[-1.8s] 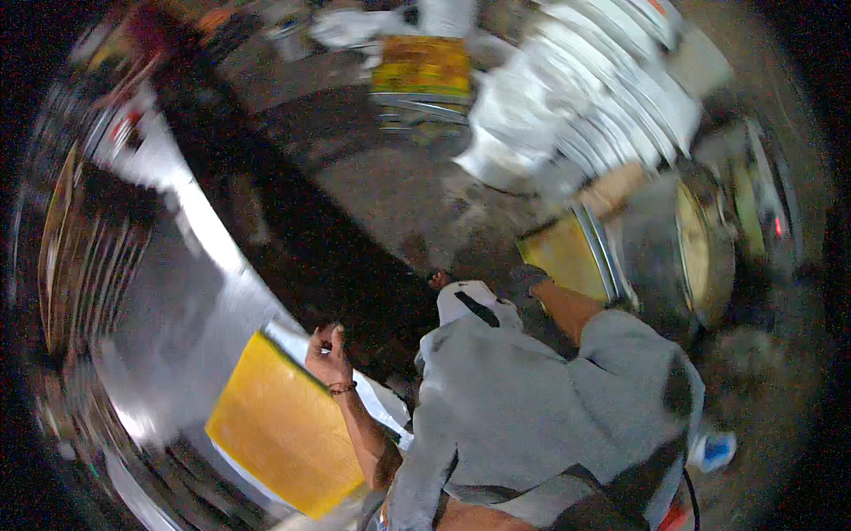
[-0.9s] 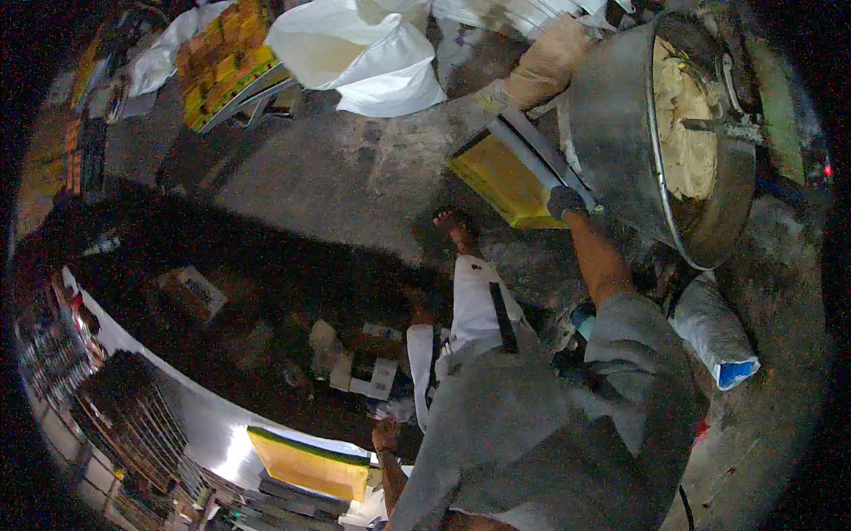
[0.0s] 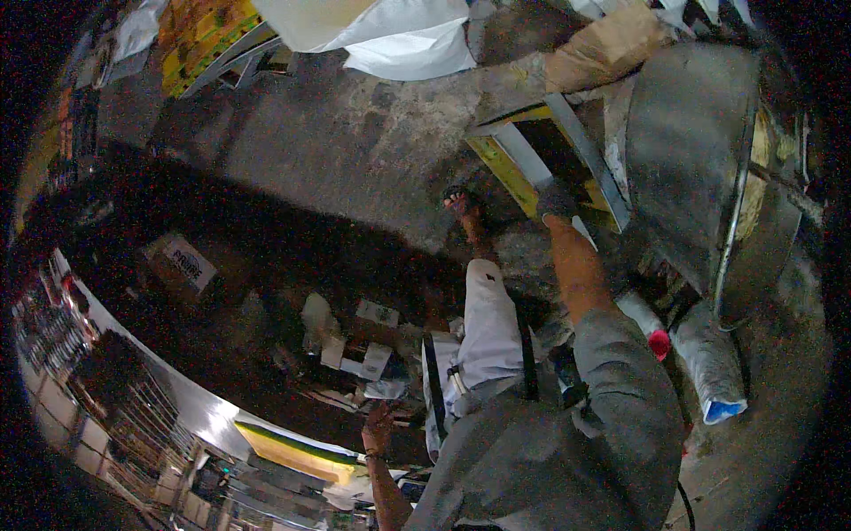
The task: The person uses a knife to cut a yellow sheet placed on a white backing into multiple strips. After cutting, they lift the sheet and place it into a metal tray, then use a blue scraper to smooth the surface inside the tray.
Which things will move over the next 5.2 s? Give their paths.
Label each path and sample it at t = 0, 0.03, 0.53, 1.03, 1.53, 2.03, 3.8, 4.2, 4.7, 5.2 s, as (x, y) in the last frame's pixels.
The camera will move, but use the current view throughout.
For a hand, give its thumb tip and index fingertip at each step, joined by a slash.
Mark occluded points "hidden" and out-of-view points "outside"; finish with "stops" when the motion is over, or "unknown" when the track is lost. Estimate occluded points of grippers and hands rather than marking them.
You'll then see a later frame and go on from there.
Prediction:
square metal tray with yellow residue: (523, 173) (521, 170) (409, 217) (175, 329) (188, 406) (207, 371) (209, 465) (198, 433) (203, 410) (208, 415)
blue plastic scraper: hidden hidden hidden hidden hidden hidden (277, 474) (151, 354) (153, 327) (158, 316)
left hand: (390, 416)/(384, 408) (393, 417)/(387, 408) (405, 389)/(398, 379) (304, 403)/(286, 387) (245, 403)/(247, 412) (307, 424)/(317, 424) (280, 467)/(278, 472) (240, 426)/(242, 434) (255, 416)/(252, 429) (254, 412)/(250, 428)
right hand: (541, 195)/(554, 182) (541, 194)/(553, 181) (490, 199)/(495, 153) (200, 283)/(199, 259) (180, 333)/(179, 331) (198, 317)/(196, 316) (278, 484)/(281, 467) (151, 357)/(145, 349) (155, 326)/(152, 321) (161, 321)/(149, 314)

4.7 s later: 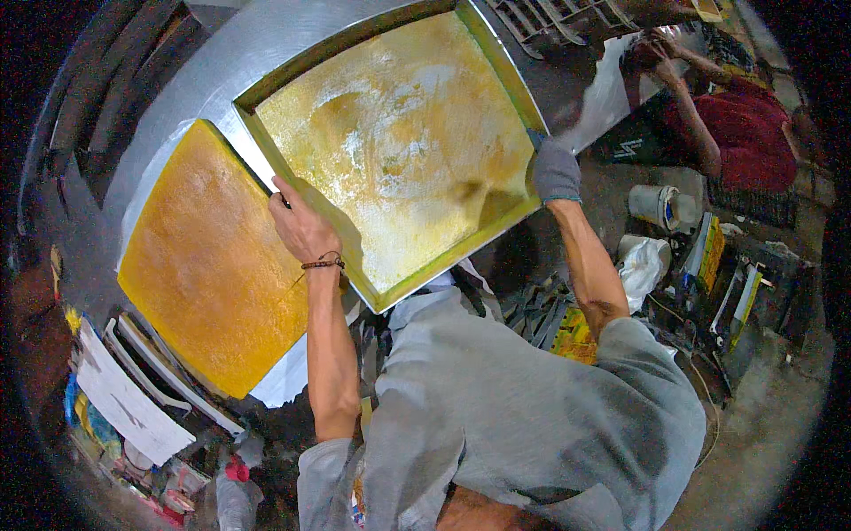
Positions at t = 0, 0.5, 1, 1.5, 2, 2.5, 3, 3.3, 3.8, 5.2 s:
square metal tray with yellow residue: (392, 146) (381, 162) (379, 172) (390, 163) (392, 172) (398, 163) (391, 152) (384, 156) (383, 166) (401, 154)
blue plastic scraper: (537, 141) (533, 166) (423, 212) (381, 250) (338, 253) (463, 187) (517, 108) (518, 119) (389, 160) (508, 95)
left hand: (298, 202)/(273, 177) (305, 202)/(277, 173) (311, 192)/(291, 166) (316, 186)/(297, 160) (319, 192)/(294, 165) (305, 188)/(282, 165) (279, 181)/(256, 163) (281, 178)/(261, 160) (292, 170)/(267, 150) (278, 140)/(260, 129)
right hand: (536, 156)/(541, 154) (528, 166)/(547, 153) (414, 220)/(429, 211) (371, 256)/(385, 249) (349, 282)/(355, 268) (470, 180)/(474, 173) (512, 112)/(522, 109) (513, 121)/(529, 107) (377, 172)/(395, 162) (505, 89)/(517, 78)

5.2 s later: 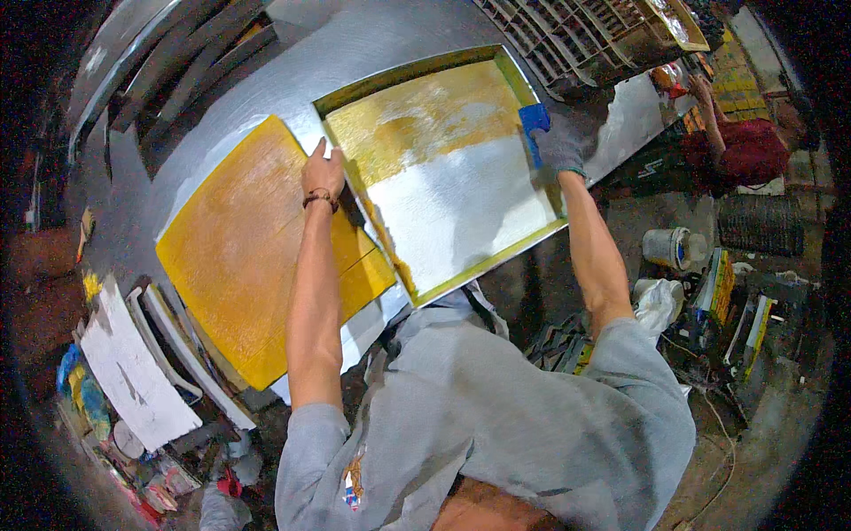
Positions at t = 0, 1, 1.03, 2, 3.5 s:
blue plastic scraper: (535, 129) (439, 125) (430, 127) (329, 162) (449, 85)
left hand: (339, 149)/(322, 139) (334, 144)/(322, 135) (336, 144)/(325, 136) (336, 141)/(333, 146) (326, 134)/(315, 117)
right hand: (532, 123)/(542, 114) (433, 125)/(446, 128) (424, 128)/(438, 130) (333, 183)/(338, 173) (443, 88)/(455, 91)

